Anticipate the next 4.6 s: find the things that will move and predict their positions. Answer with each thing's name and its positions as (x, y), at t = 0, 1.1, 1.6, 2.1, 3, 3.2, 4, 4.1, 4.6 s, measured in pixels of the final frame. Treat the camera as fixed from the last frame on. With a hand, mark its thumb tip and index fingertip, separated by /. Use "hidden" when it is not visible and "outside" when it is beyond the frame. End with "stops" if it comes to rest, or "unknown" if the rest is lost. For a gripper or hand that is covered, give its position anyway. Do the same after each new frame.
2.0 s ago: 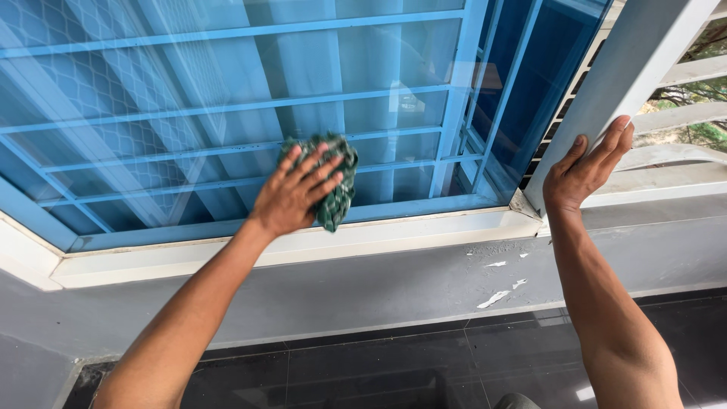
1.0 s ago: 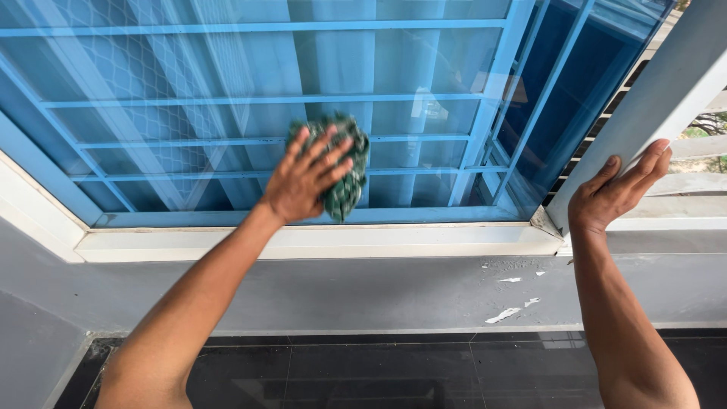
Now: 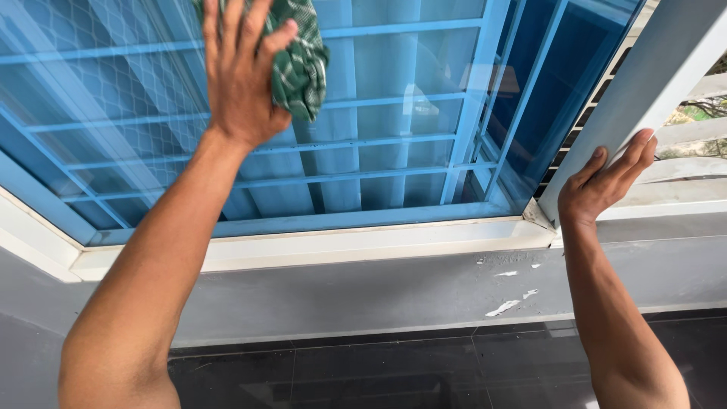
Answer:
green checkered cloth: (286, 51) (322, 86) (351, 204) (358, 52) (368, 59) (389, 74) (459, 48) (455, 79) (495, 84)
left hand: (310, 86)/(291, 30) (353, 134)/(349, 88) (345, 229)/(365, 205) (371, 66)/(351, 30) (361, 78)/(359, 44) (393, 103)/(388, 52) (442, 77)/(447, 27) (463, 123)/(476, 66) (481, 128)/(508, 82)

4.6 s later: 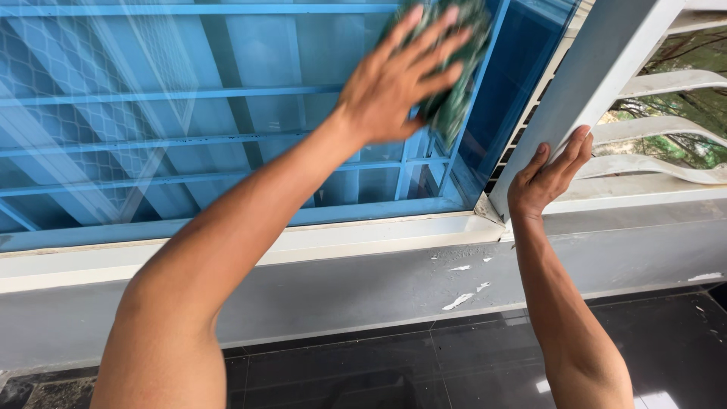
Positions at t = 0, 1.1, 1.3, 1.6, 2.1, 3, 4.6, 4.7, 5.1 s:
green checkered cloth: (445, 68) (515, 23) (508, 44) (463, 192) (546, 19) (473, 197) (493, 67) (490, 80) (452, 196)
left hand: (432, 115)/(458, 66) (472, 56)/(513, 7) (482, 57)/(517, 4) (449, 200)/(475, 184) (508, 59)/(548, 8) (448, 205)/(474, 197) (476, 116)/(498, 53) (471, 130)/(496, 72) (429, 206)/(452, 191)

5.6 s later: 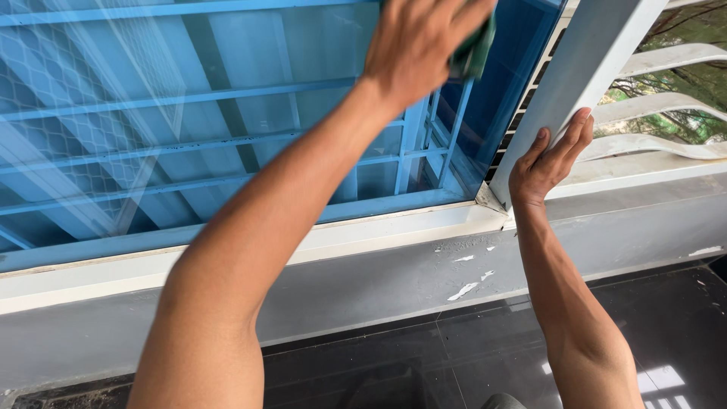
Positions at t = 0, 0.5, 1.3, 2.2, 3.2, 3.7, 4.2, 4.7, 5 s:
green checkered cloth: (437, 171) (421, 155) (408, 176) (375, 81) (307, 158) (149, 94) (251, 201) (94, 88) (174, 113)

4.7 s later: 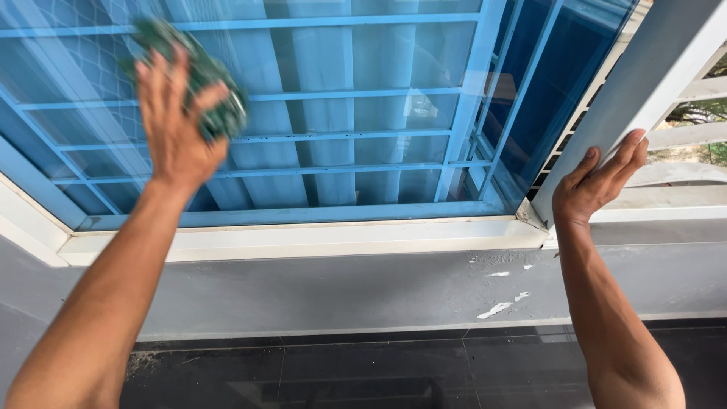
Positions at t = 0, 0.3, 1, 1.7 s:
green checkered cloth: (199, 82) (257, 106) (262, 30) (437, 42)
left hand: (240, 130)/(231, 96) (283, 161)/(287, 113) (298, 79)/(288, 27) (454, 97)/(470, 46)

